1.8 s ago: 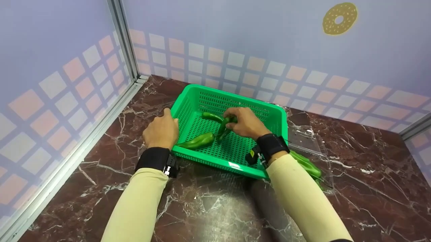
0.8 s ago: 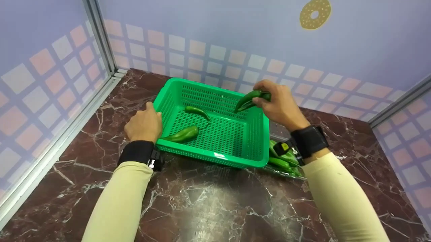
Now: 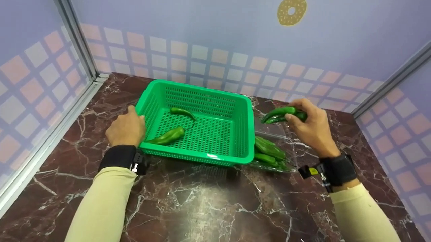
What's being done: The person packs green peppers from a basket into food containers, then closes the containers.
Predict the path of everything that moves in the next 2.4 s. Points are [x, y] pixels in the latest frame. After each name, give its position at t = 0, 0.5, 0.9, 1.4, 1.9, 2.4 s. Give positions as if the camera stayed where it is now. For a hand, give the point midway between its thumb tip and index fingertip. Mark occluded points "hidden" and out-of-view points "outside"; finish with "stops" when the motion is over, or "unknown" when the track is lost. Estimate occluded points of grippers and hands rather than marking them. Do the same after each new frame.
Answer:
bunch of slim green peppers: [283, 114] [295, 134] [285, 152] [287, 155] stops
right hand: [285, 109] [296, 131] [289, 142] [289, 153] [288, 151] [257, 113]

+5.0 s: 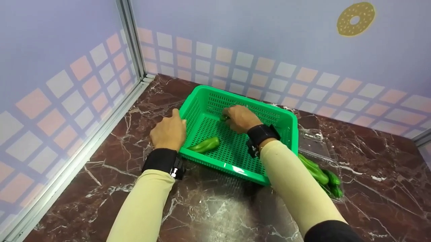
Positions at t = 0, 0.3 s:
small curved green pepper: [226, 118] [235, 102]
right hand: [222, 118] [227, 105]

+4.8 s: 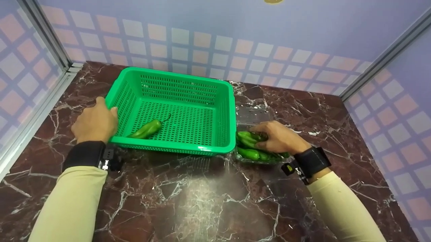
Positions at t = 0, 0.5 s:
right hand: [248, 136] [224, 112]

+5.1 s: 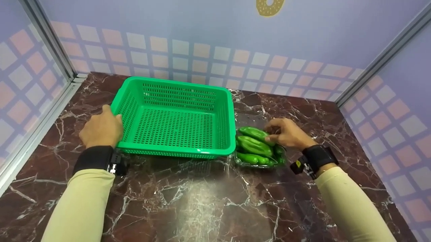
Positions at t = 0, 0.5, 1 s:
left hand: [112, 107] [112, 106] [108, 99]
right hand: [262, 133] [262, 134] [266, 122]

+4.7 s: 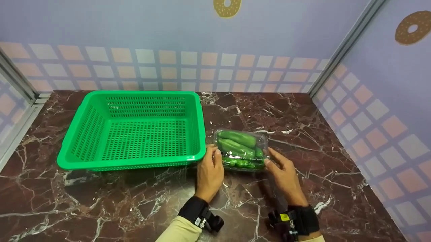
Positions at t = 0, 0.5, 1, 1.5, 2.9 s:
left hand: [217, 147] [214, 151] [214, 154] [234, 155] [245, 159]
right hand: [264, 151] [264, 153] [266, 155] [266, 156] [265, 160]

